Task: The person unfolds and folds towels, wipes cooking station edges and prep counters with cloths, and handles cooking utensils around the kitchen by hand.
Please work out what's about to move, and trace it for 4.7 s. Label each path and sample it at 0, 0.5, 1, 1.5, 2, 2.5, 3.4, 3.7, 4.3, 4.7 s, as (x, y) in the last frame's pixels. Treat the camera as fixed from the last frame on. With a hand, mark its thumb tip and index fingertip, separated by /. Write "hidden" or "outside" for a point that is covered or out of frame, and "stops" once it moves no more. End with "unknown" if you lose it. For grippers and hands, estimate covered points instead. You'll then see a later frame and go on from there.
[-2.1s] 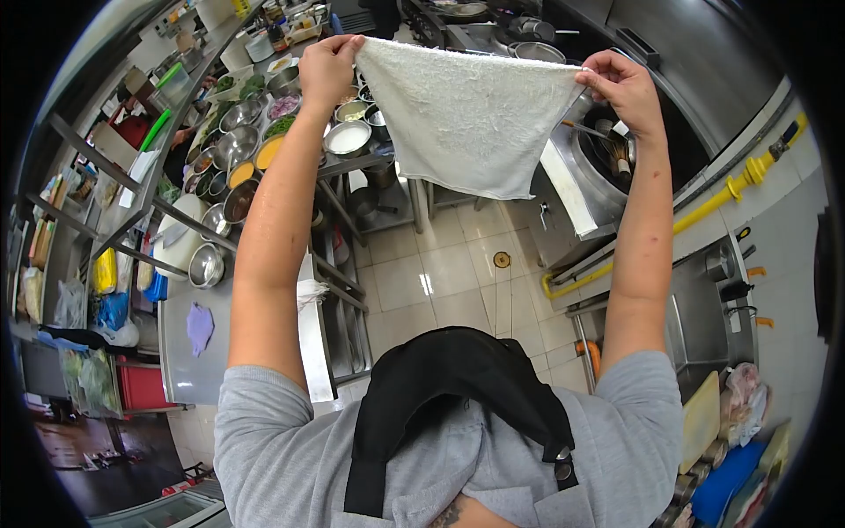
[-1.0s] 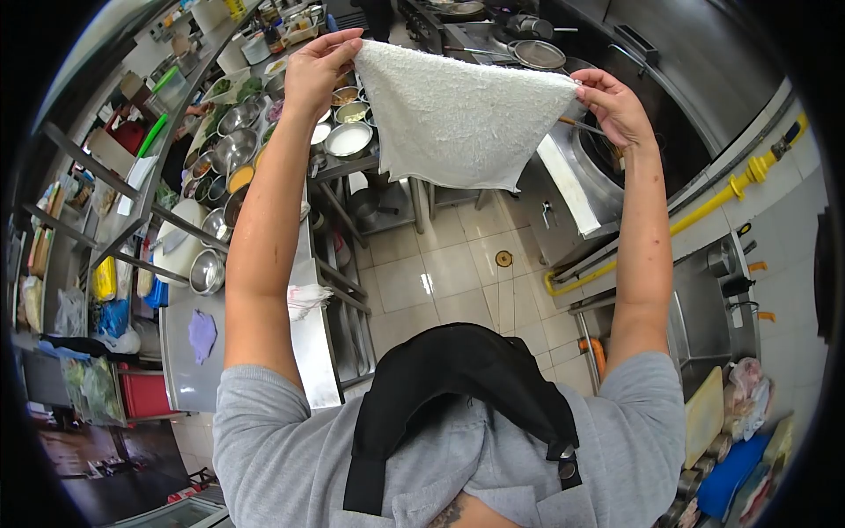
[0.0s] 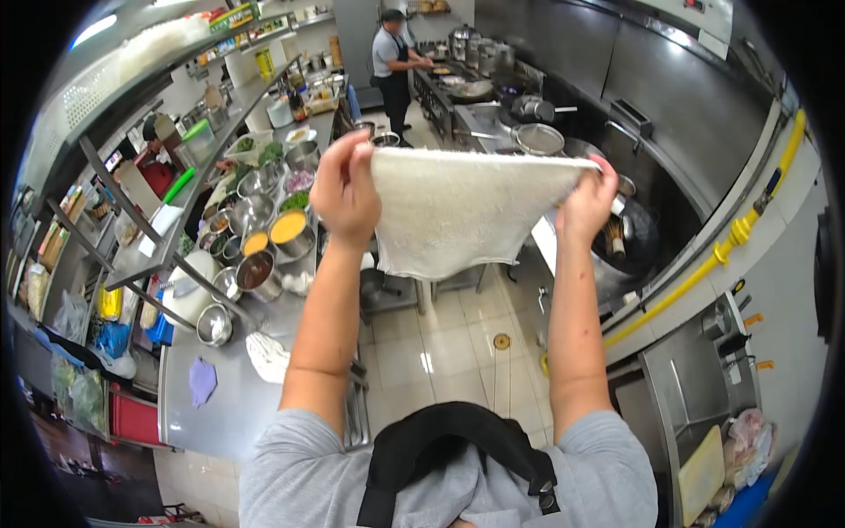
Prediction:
plain white towel: (462, 209) (516, 223) (523, 264) (494, 245) (495, 227) (534, 231) (557, 232) (557, 228) (560, 216) (560, 216)
steel wok support bracket: hidden (615, 208) (615, 208) (615, 208) (615, 208) (615, 208) (615, 208) (615, 208) (619, 204) (641, 197)
left hand: (362, 150)/(358, 141) (542, 113)/(523, 103) (503, 197)/(488, 214) (478, 219)/(472, 230) (481, 223)/(482, 219) (525, 222)/(525, 225) (552, 226)/(548, 225) (554, 223)/(556, 224) stops
right hand: (592, 167)/(598, 158) (520, 167)/(503, 153) (520, 213)/(486, 215) (507, 241)/(490, 243) (515, 239)/(510, 248) (538, 245)/(538, 253) (565, 247)/(568, 257) (568, 246)/(572, 256) (611, 196)/(624, 206) (635, 184)/(648, 185)

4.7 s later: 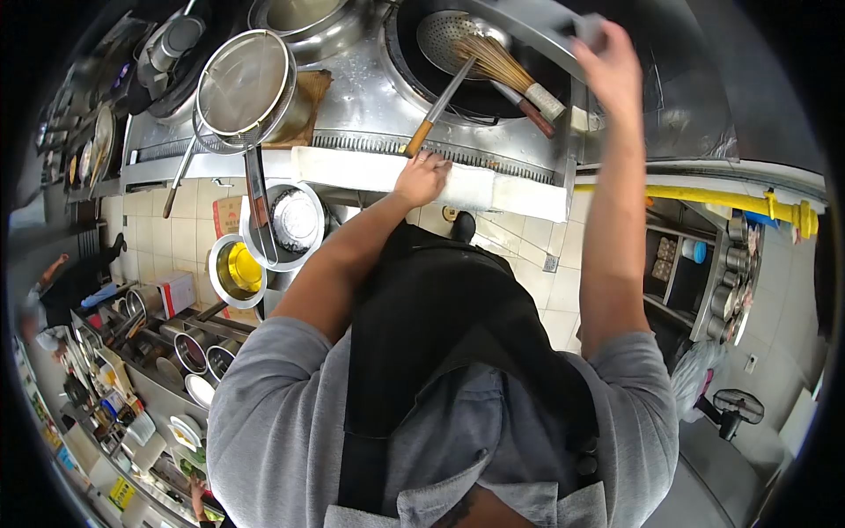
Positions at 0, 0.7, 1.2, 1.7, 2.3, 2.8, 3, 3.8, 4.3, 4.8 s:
steel wok support bracket: (561, 29) (469, 205) (463, 184) (465, 186) (467, 182) (469, 187) (469, 187) (467, 184) stops
left hand: (442, 176)/(449, 164) (448, 166)/(448, 163) (440, 158)/(447, 162) (438, 157)/(447, 161) (438, 176)/(434, 140) (449, 191)/(438, 157) (447, 191)/(437, 158) (444, 188)/(431, 160) (430, 179)/(430, 154) (431, 199)/(402, 170)
right hand: (575, 44)/(596, 27) (509, 218)/(516, 194) (500, 195)/(509, 174) (503, 199)/(509, 178) (508, 194)/(513, 178) (508, 194)/(513, 180) (507, 194)/(512, 181) (506, 197)/(512, 178) (499, 190)/(505, 172) (528, 213)/(538, 183)

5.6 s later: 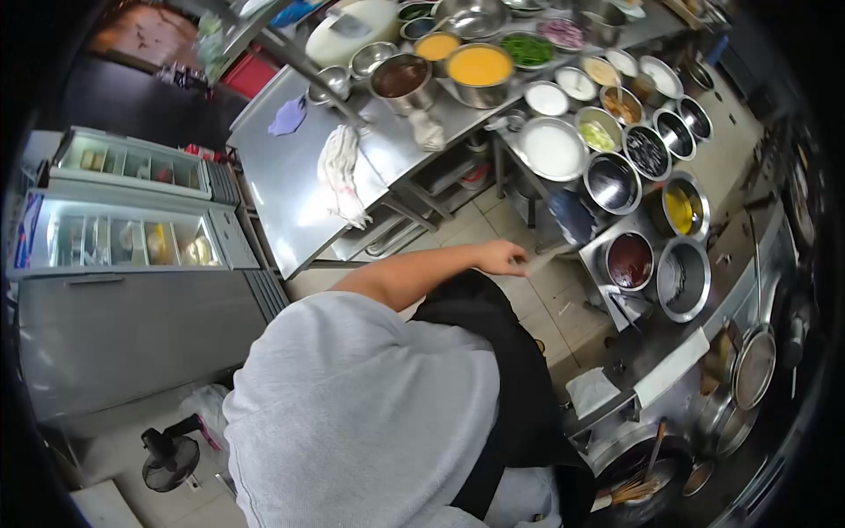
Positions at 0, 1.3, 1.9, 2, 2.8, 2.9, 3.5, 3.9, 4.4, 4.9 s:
white towel with red print: (342, 174) (365, 222) (330, 405) (321, 420) (277, 374) (271, 365) (243, 355) (224, 382) (230, 428) (216, 448)
left hand: (525, 276)/(524, 262) (381, 231)/(393, 223) (313, 339)/(337, 345) (303, 347)/(334, 361) (290, 319)/(300, 317) (278, 306)/(287, 302) (229, 237)/(241, 218) (192, 218)/(207, 191) (150, 271)/(155, 264) (124, 318)/(123, 319)
right hand: (543, 434)/(555, 443) (402, 219)/(404, 205) (400, 432)/(421, 382) (376, 463)/(407, 413) (348, 422)/(380, 403) (349, 400)/(373, 382) (311, 437)/(319, 426) (263, 520)/(264, 523) outside outside

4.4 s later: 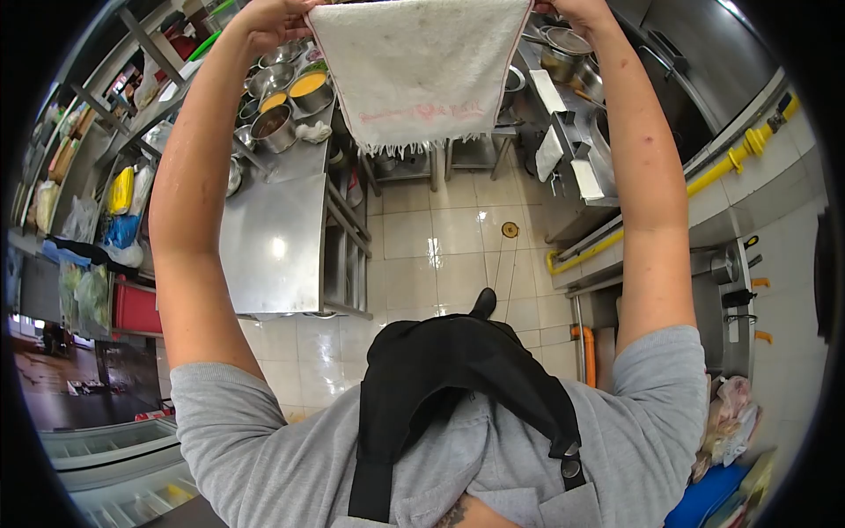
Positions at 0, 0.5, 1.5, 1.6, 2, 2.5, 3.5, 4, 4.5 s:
white towel with red print: (420, 73) (432, 56) outside outside (446, 209) (434, 76) (483, 38) (448, 77) (517, 93)
left hand: (313, 4)/(315, 4) outside unknown

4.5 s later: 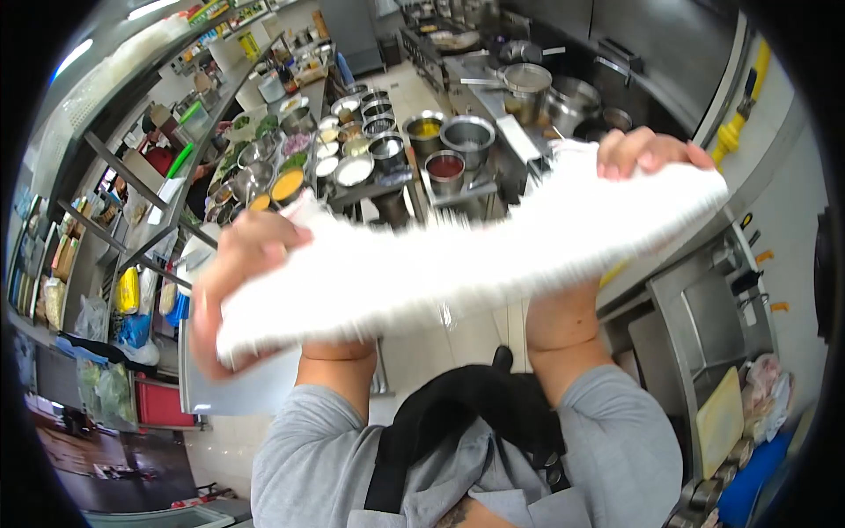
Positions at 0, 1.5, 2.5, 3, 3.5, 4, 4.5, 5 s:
white towel with red print: (462, 264) (567, 257) (584, 228) (580, 238) stops
bamboo wok brush: (611, 161) (611, 161) (611, 161) (612, 155) (629, 174) (597, 208) (595, 200) (588, 162)
long steel ladle with wooden handle: (578, 141) (578, 141) (578, 141) (578, 141) (586, 140) (586, 138) (586, 150) (619, 162)
left hand: (316, 180)/(277, 170) (565, 225)/(562, 224) (573, 218)/(580, 209) (558, 171)/(554, 173) (556, 125)/(556, 123) (554, 125)/(556, 119) (558, 135)/(555, 129) (585, 143)/(579, 156)
right hand: (663, 156)/(648, 130) (588, 242)/(583, 242) (584, 214)/(598, 211) (612, 161)/(620, 165) (623, 180)/(621, 188) (592, 219)/(601, 229) (595, 208)/(605, 217) (602, 141)/(601, 143)

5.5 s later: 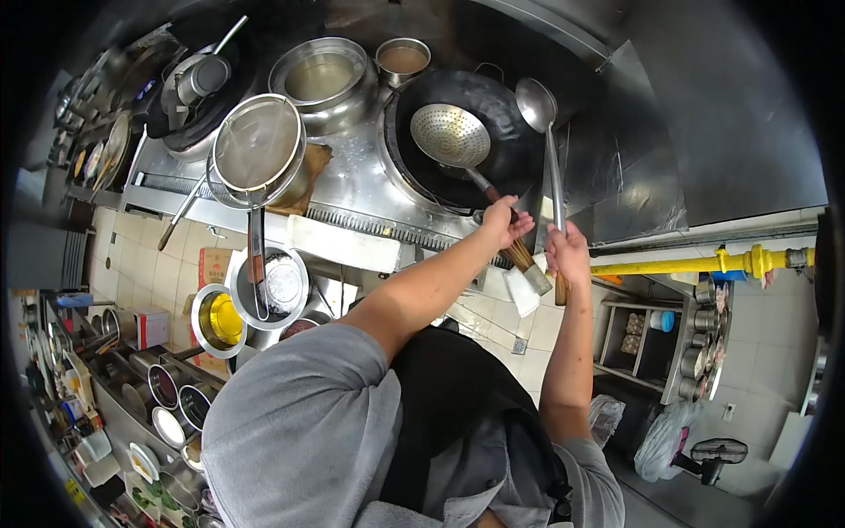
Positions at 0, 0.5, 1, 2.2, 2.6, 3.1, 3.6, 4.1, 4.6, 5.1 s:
long steel ladle with wooden handle: (553, 178) (527, 145) (353, 79) (371, 172) (373, 121) (324, 92) (391, 82) (516, 170) (454, 228) (389, 289)
perforated steel skimmer: (450, 136) (427, 101) (346, 168) (344, 179) (348, 182) (345, 177) (347, 180) stops
left hand: (514, 195)/(516, 207) (388, 215)/(376, 215) (341, 268)/(334, 271) (328, 263)/(325, 267) (328, 271)/(321, 270) (324, 261)/(323, 266) (326, 267)/(318, 263) (344, 311)/(327, 304) (397, 439)/(403, 443) (476, 468)/(485, 464)
right hand: (551, 226)/(549, 230) (522, 200)/(515, 196) (352, 92)/(361, 101) (387, 190)/(387, 197) (378, 157)/(388, 149) (321, 97)/(321, 102) (415, 98)/(397, 106) (509, 201)/(513, 205) (383, 221)/(387, 219) (364, 343)/(372, 323)

